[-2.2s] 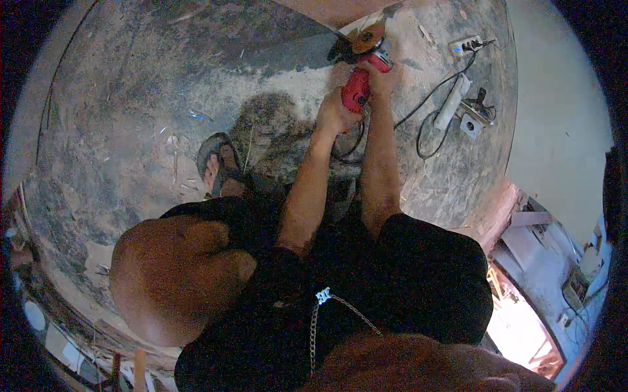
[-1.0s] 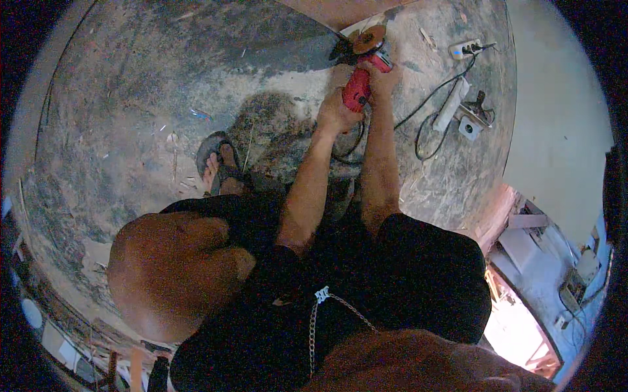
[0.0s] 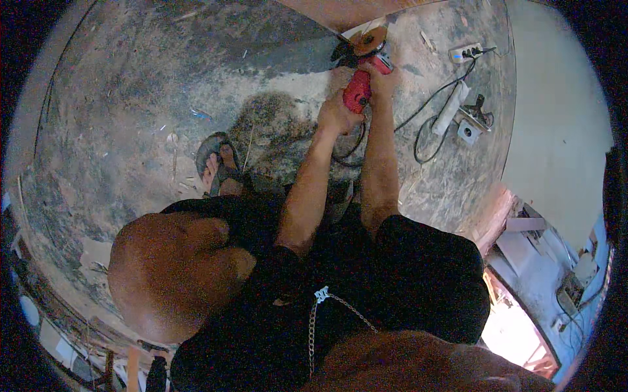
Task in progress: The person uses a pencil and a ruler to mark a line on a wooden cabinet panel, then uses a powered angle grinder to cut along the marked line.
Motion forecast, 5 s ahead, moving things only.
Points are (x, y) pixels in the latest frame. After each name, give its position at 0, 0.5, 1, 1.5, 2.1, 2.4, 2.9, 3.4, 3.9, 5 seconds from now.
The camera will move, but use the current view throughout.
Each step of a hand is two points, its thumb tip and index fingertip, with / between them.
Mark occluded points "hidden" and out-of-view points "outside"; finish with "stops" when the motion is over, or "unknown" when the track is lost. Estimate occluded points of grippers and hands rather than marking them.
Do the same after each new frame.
red angle grinder: (365, 72) (368, 74) (370, 70) (388, 70) (369, 69) (370, 70) (367, 69) (370, 70) stops
left hand: (364, 117)/(348, 93) (365, 116)/(354, 98) (368, 114)/(353, 91) (378, 113)/(368, 89) (367, 115)/(352, 88) (367, 116)/(351, 91) (365, 115)/(350, 91) (369, 115)/(353, 94) stops
right hand: (362, 64)/(383, 56) (365, 68)/(389, 58) (366, 63)/(386, 55) (383, 62)/(402, 61) (366, 61)/(388, 54) (365, 62)/(385, 54) (361, 62)/(384, 54) (364, 63)/(387, 56) stops

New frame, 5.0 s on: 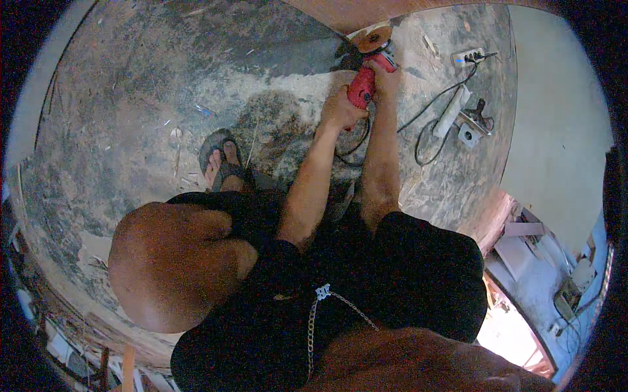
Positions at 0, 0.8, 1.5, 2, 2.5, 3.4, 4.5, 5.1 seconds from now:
left hand: (366, 111)/(355, 95) (370, 109)/(359, 86) (364, 115)/(351, 91) (369, 112)/(355, 86) (369, 112)/(354, 85) (372, 110)/(358, 79) (372, 114)/(354, 84) (357, 113)/(341, 87)
right hand: (365, 61)/(385, 57) (363, 63)/(384, 57) (359, 66)/(380, 59) (363, 65)/(387, 55) (359, 64)/(387, 55) (361, 63)/(385, 59) (367, 66)/(388, 60) (351, 62)/(379, 53)

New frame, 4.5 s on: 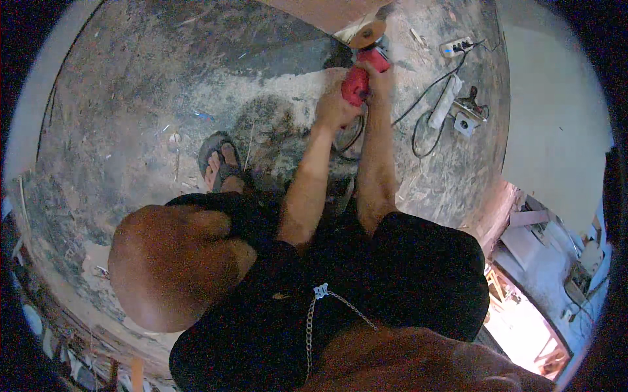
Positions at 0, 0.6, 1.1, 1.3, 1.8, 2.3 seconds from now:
red angle grinder: (364, 66) (351, 62) stops
left hand: (367, 108)/(347, 81) (353, 108)/(335, 84) stops
right hand: (358, 63)/(379, 56) (343, 60)/(369, 49) (342, 63)/(361, 55) stops

